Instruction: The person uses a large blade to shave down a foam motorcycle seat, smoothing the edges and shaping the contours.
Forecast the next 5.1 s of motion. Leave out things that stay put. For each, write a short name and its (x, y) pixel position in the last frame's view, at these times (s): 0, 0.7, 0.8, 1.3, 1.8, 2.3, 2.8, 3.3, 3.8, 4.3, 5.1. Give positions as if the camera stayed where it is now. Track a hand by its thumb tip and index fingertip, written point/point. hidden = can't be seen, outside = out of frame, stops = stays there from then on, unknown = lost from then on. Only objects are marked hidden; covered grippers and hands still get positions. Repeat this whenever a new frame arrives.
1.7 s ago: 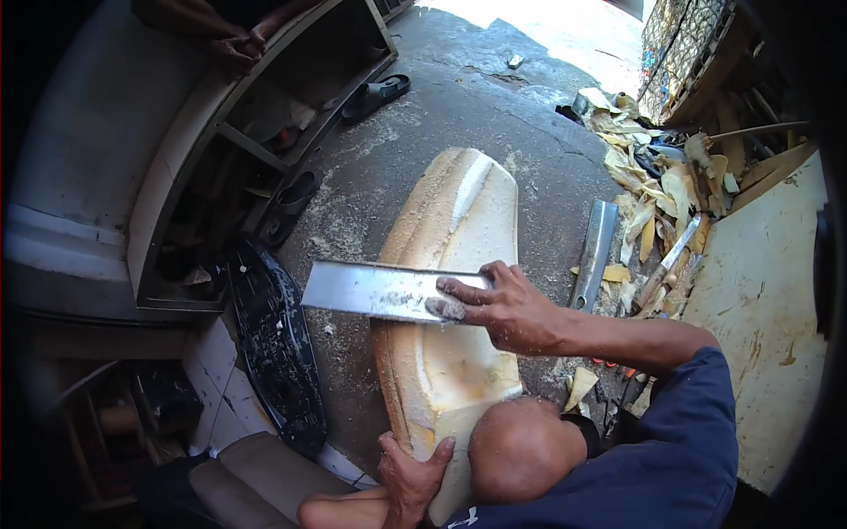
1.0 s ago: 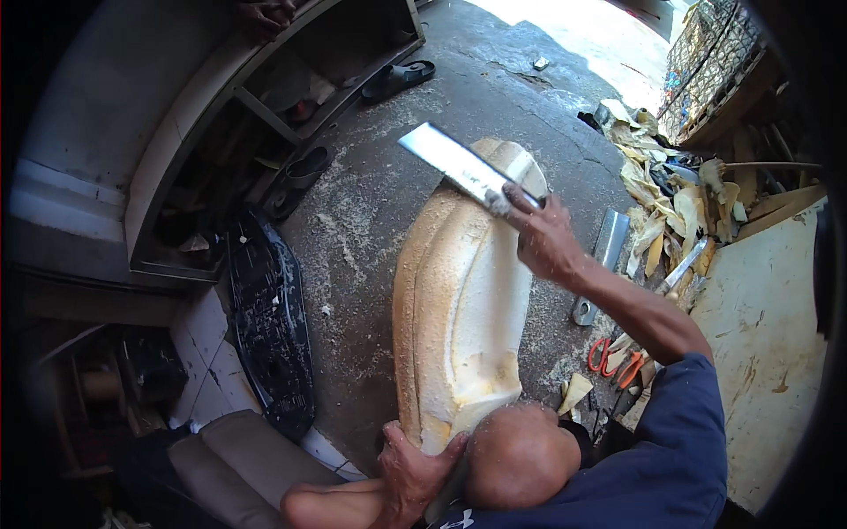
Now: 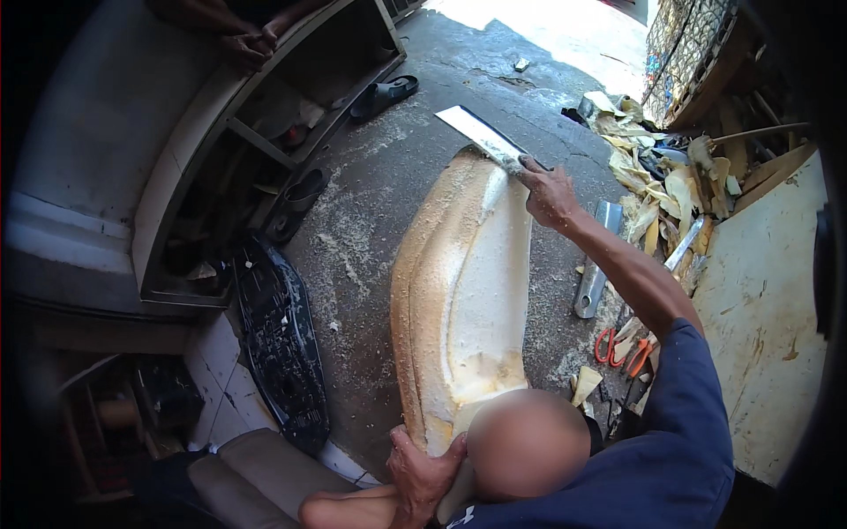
foam motorcycle seat: (459, 315) (446, 339) (436, 351) (424, 343) (366, 248) (368, 241) (361, 246) (370, 240) (365, 251) (366, 245) (360, 249)
large flat metal blade: (495, 147) (426, 246) (468, 158) (491, 180) (510, 200) (479, 258) (479, 318) (460, 238) (486, 301) (451, 235) (487, 303)
left hand: (464, 435)/(404, 431) (473, 423)/(422, 418) (478, 425)/(424, 421) (417, 376)/(378, 372) (408, 256)/(384, 241) (424, 284)/(408, 262) (431, 298)/(410, 274) (446, 288)/(421, 260) (443, 284)/(418, 258) (446, 277)/(419, 251) (442, 284)/(416, 259)
right hand: (504, 217)/(470, 206) (510, 239)/(477, 225) (522, 204)/(494, 189) (530, 150)/(511, 129) (533, 241)/(520, 223) (486, 306)/(490, 285) (465, 320)/(469, 302) (454, 259)/(457, 257) (471, 292)/(470, 283) (459, 257)/(459, 257) (469, 290)/(468, 281)

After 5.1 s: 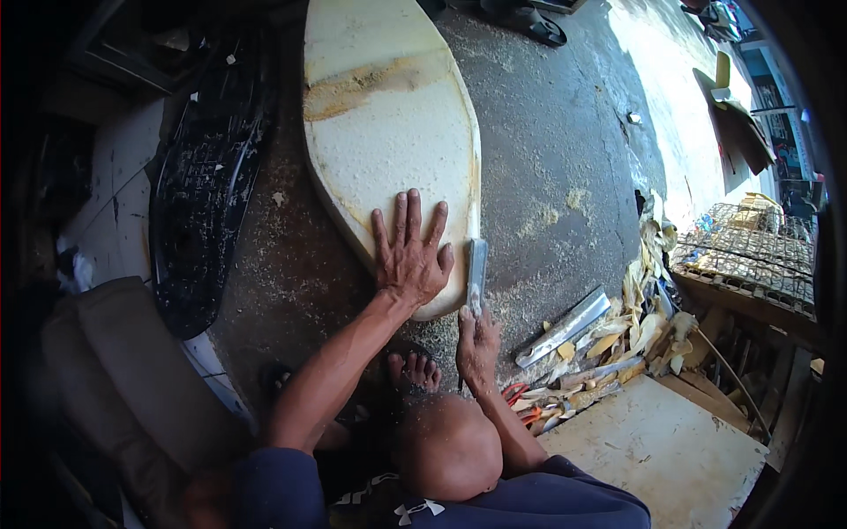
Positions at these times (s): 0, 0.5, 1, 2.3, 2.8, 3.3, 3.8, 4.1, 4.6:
foam motorcycle seat: (392, 139) (396, 135) (400, 132) (405, 138) (388, 141) (411, 137) (386, 144) (376, 141) (384, 123)
large flat metal blade: (474, 304) (490, 178) (493, 199) (499, 164) (474, 268) (501, 157) (472, 266) (471, 250) (504, 225)
left hand: (446, 248)/(442, 203) (460, 238)/(459, 191) (456, 244)/(454, 198) (455, 242)/(452, 195) (445, 245)/(440, 201) (458, 245)/(455, 199) (451, 251)/(447, 203) (442, 246)/(437, 200) (476, 238)/(460, 193)
right hand: (469, 280)/(470, 264) (494, 180)/(493, 175) (483, 216)/(482, 206) (483, 198)/(480, 193) (470, 253)/(469, 235) (479, 189)/(479, 175) (474, 242)/(474, 224) (466, 239)/(465, 223) (501, 211)/(492, 203)

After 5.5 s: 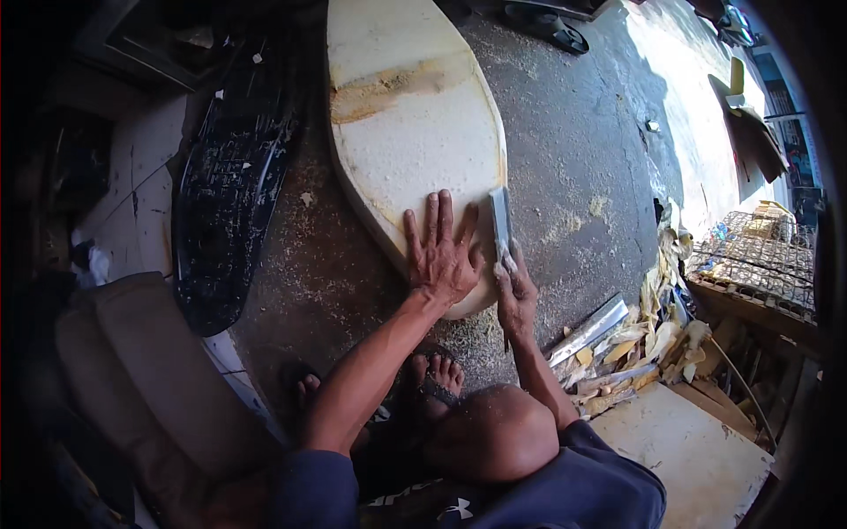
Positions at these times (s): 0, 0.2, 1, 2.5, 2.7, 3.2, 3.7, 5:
large flat metal blade: (503, 258) (508, 209) (510, 209) (508, 219) (507, 297) (518, 196) (506, 241) (510, 272)
right hand: (497, 257)/(496, 242) (498, 215)/(496, 203) (504, 234)/(499, 223) (512, 227)/(503, 224) (510, 270)/(506, 263) (513, 198)/(504, 199) (512, 222)/(504, 218) (512, 268)/(506, 260)

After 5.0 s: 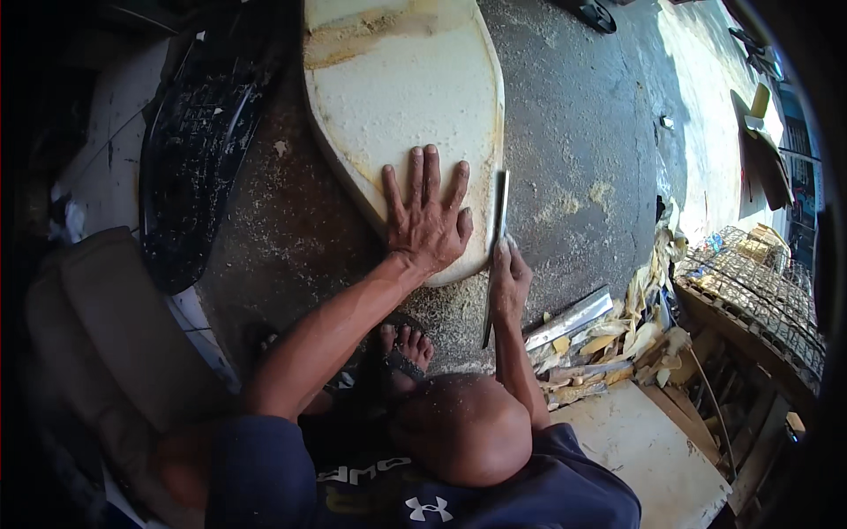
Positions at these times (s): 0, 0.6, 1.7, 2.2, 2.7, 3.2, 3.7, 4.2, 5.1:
foam motorcycle seat: (405, 99) (409, 98) (412, 91) (436, 99) (400, 87) (429, 100) (434, 111) (413, 113) (433, 110)
large flat metal blade: (499, 249) (499, 195) (472, 256) (493, 214) (520, 175) (529, 278) (508, 266) (480, 251) (486, 204)
left hand: (462, 211)/(464, 163) (457, 209)/(461, 161) (427, 207)/(437, 162) (446, 208)/(459, 163) (458, 208)/(454, 160) (468, 235)/(469, 186) (470, 288)/(486, 258) (419, 214)/(436, 175) (434, 222)/(449, 181)
right hand: (502, 244)/(496, 235) (503, 188)/(492, 184) (466, 269)/(467, 253) (490, 232)/(489, 222) (536, 170)/(529, 152) (527, 221)/(519, 208) (529, 246)/(524, 237) (482, 241)/(473, 238) (468, 228)/(479, 212)

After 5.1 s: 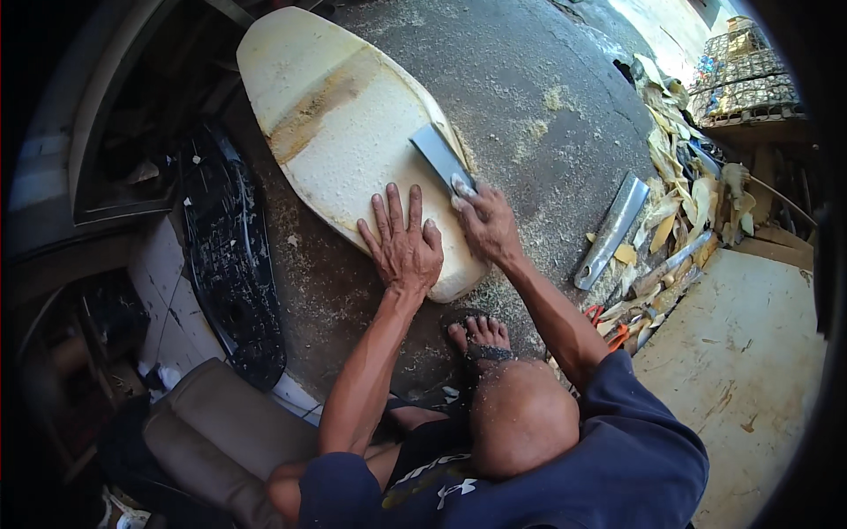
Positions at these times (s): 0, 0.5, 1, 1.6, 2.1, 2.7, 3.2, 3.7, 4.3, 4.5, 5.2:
foam motorcycle seat: (363, 148) (349, 152) (369, 147) (350, 152) (344, 150) (370, 147) (346, 157) (349, 149) (352, 158) (361, 141) (361, 150)
large flat metal blade: (458, 183) (460, 239) (456, 159) (450, 192) (468, 225) (448, 128) (450, 218) (452, 186) (470, 250) (455, 137) (449, 144)
right hand: (456, 211)/(459, 193) (458, 262)/(455, 237) (452, 197)/(453, 182) (447, 220)/(447, 198) (459, 241)/(457, 219) (449, 166)/(451, 154) (447, 243)/(446, 223) (451, 215)/(451, 196) (465, 266)/(462, 243) (456, 161)/(455, 151) (453, 166)/(450, 154)

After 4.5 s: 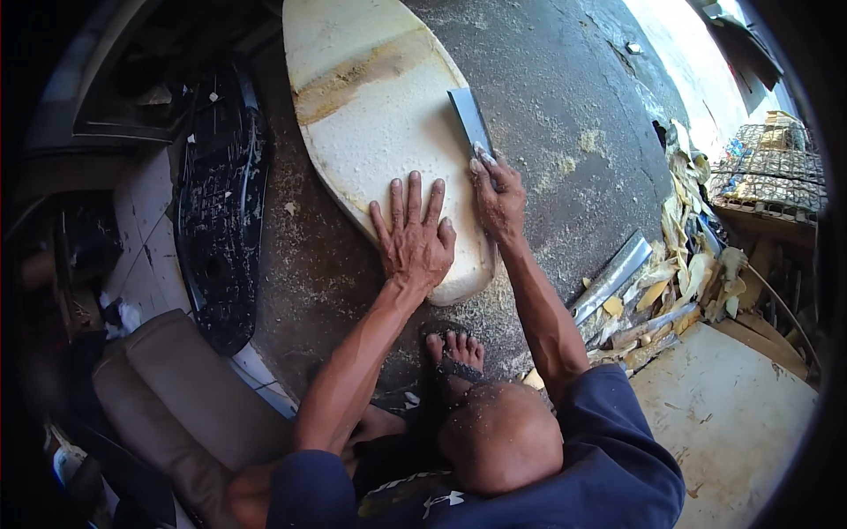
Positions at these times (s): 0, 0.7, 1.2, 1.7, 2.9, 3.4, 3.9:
foam motorcycle seat: (386, 130) (383, 138) (380, 146) (384, 160) (403, 182) (382, 153) (409, 159)
large flat metal blade: (480, 152) (474, 157) (557, 205) (510, 310) (672, 205) (591, 271) (505, 160)
left hand: (442, 223)/(439, 181) (440, 224)/(433, 183) (487, 281)/(485, 244) (460, 284)/(485, 266) (405, 343)/(433, 296) (443, 265)/(439, 221) (474, 220)/(470, 186)
right hand: (475, 176)/(477, 165) (471, 180)/(471, 167) (571, 193)/(551, 183) (522, 332)/(525, 323) (682, 206)/(678, 212) (586, 285)/(593, 271) (508, 155)/(499, 164)

